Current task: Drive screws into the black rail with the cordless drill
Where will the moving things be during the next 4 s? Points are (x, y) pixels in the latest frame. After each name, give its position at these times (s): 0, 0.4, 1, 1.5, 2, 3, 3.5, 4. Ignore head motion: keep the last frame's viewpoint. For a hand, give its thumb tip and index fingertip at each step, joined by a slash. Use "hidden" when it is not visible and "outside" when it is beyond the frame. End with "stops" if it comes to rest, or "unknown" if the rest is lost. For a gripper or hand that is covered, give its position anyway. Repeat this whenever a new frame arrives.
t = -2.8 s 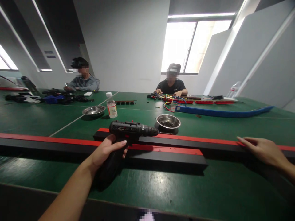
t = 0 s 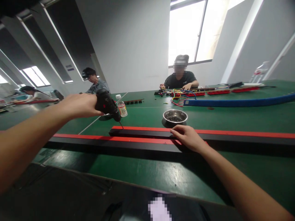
black cordless drill: (104, 105) (111, 101) (111, 101) (119, 105) (129, 109) (137, 128) stops
right hand: (170, 130)/(170, 134) (171, 131)/(170, 134) (171, 131)/(171, 135) (174, 126)/(174, 131) (187, 118)/(186, 122) (174, 116)/(175, 116) (169, 122)/(168, 118) (171, 119)/(171, 118)

